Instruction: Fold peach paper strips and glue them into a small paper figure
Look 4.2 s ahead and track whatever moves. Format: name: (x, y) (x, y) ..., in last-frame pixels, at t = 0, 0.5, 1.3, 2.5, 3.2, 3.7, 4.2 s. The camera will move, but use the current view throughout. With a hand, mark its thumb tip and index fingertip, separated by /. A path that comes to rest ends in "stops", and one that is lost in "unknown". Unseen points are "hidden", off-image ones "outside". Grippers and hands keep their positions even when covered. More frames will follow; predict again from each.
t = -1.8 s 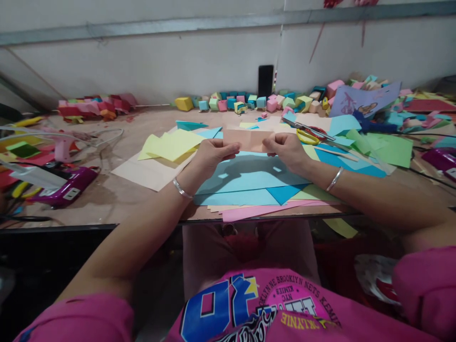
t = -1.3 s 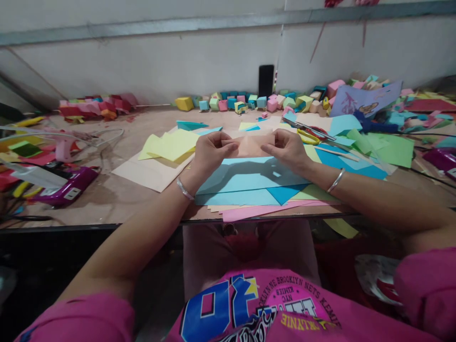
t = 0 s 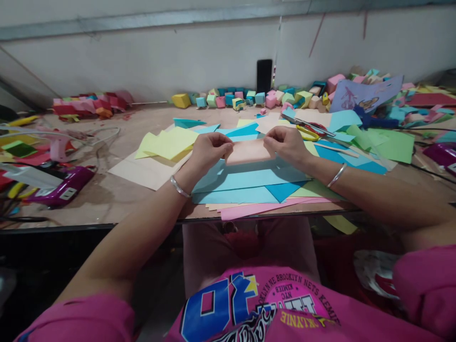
peach paper square: (249, 152) (249, 160) (249, 162) (256, 163) (256, 164) (248, 166) (255, 164)
left hand: (234, 147)/(233, 147) (234, 157)/(234, 158) (236, 161)/(238, 159) (249, 166)/(251, 164) (244, 173)/(256, 161) (244, 174)/(254, 167) (244, 174)/(258, 162)
right hand: (266, 140)/(266, 143) (266, 150)/(265, 153) (265, 154)/(264, 152) (264, 154)/(262, 148) (264, 154)/(262, 149) (257, 172)/(258, 175) unknown

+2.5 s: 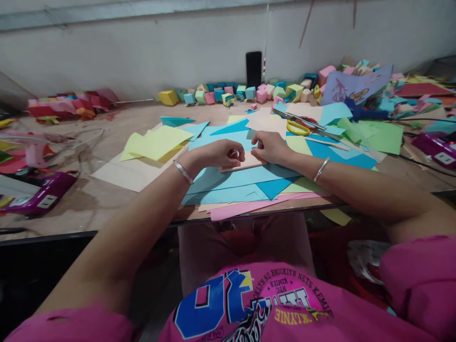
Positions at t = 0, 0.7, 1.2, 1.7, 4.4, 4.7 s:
peach paper square: (247, 161) (246, 162) (238, 165) (245, 162) (233, 154) (236, 152)
small yellow paper strip: (299, 145) (299, 145) (299, 145) (299, 145) hidden (330, 161)
left hand: (239, 164)/(242, 163) (234, 172)/(247, 159) (234, 173)/(245, 165) (234, 173)/(249, 160) (225, 158)/(222, 157) (226, 155)/(222, 156)
right hand: (255, 151)/(253, 145) (254, 152)/(252, 146) (247, 170)/(248, 174) unknown

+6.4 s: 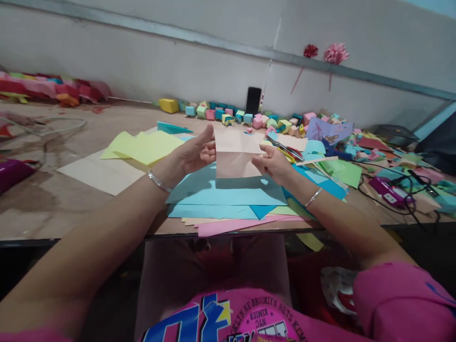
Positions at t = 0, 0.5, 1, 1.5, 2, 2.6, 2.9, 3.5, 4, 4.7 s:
peach paper square: (239, 154) (231, 163) (229, 166) (231, 177) (225, 189) stops
left hand: (225, 133)/(227, 142) (228, 160)/(223, 148) (225, 165)/(222, 147) (221, 182)/(216, 181) (225, 219)/(230, 208) (225, 222)/(229, 213) (226, 222)/(229, 214) (231, 208)/(226, 217) (227, 212)/(229, 215) (226, 213)/(235, 200)
right hand: (250, 159)/(253, 146) (251, 167)/(242, 159) (243, 176)/(242, 177) (241, 192)/(245, 192) (241, 196)/(250, 198) (238, 196)/(248, 195) (237, 198)/(247, 196) stops

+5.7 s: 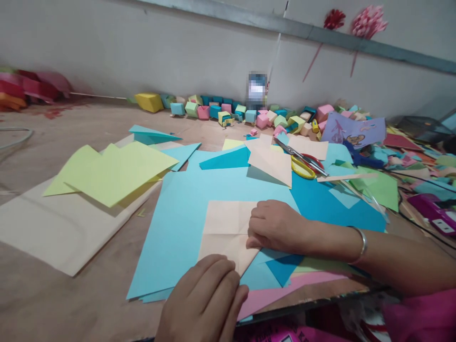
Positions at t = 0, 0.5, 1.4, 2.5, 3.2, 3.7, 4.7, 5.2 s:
left hand: (236, 286)/(243, 278) (238, 292)/(247, 278) (238, 290)/(247, 279) (238, 291)/(247, 281) (239, 293)/(246, 282) (244, 292)/(244, 293) (254, 295)/(251, 252) (252, 296)/(249, 253)
right hand: (243, 243)/(258, 232) (244, 243)/(259, 233) (244, 244)/(259, 232) (244, 243)/(258, 233) (245, 241)/(259, 233) (245, 240)/(259, 233) (245, 230)/(257, 230) (265, 228)/(266, 237)

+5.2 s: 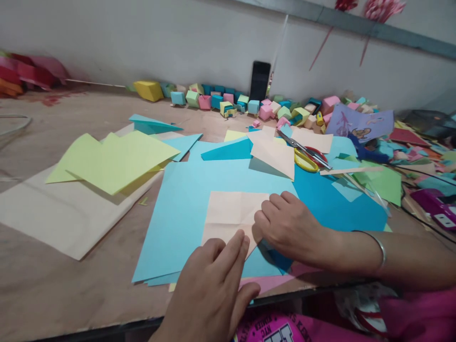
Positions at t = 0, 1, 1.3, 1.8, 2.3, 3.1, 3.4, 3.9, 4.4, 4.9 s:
left hand: (253, 282)/(250, 242) (279, 295)/(260, 237) (280, 280)/(265, 231) (240, 302)/(236, 281) (231, 252)/(231, 246) (222, 238)/(222, 237) (226, 238)/(226, 226) (230, 252)/(235, 245) (230, 263)/(237, 252) (232, 256)/(234, 256)
right hand: (266, 218)/(267, 227) (265, 224)/(276, 219) (266, 224)/(274, 220) (266, 224)/(277, 219) (262, 197)/(271, 204) (261, 213)/(251, 212) (261, 222)/(247, 218) (260, 227)/(258, 227) (248, 221)/(259, 223) (246, 218)/(257, 221)

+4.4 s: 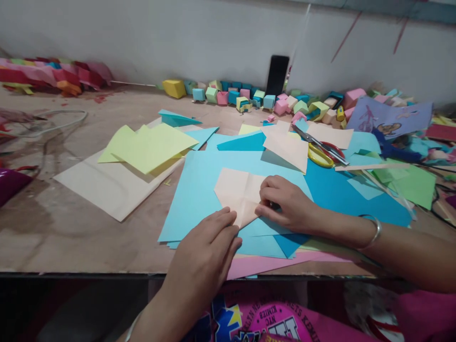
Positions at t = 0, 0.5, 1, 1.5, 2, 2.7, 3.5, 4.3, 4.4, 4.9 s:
left hand: (237, 239)/(244, 230) (239, 233)/(241, 233) (236, 237)/(240, 233) (238, 238)/(245, 224) (237, 237)/(244, 227) (242, 240)/(249, 223) (242, 242)/(248, 226) (242, 242)/(248, 227) (241, 242)/(248, 226) (262, 242)/(261, 211)
right hand: (256, 206)/(267, 209) (254, 204)/(265, 207) (254, 203)/(265, 208) (254, 203)/(265, 208) (255, 201)/(265, 208) (253, 205)/(266, 207) (253, 207)/(264, 203) (257, 210)/(264, 197) (264, 206)/(267, 196) (267, 203)/(270, 198)

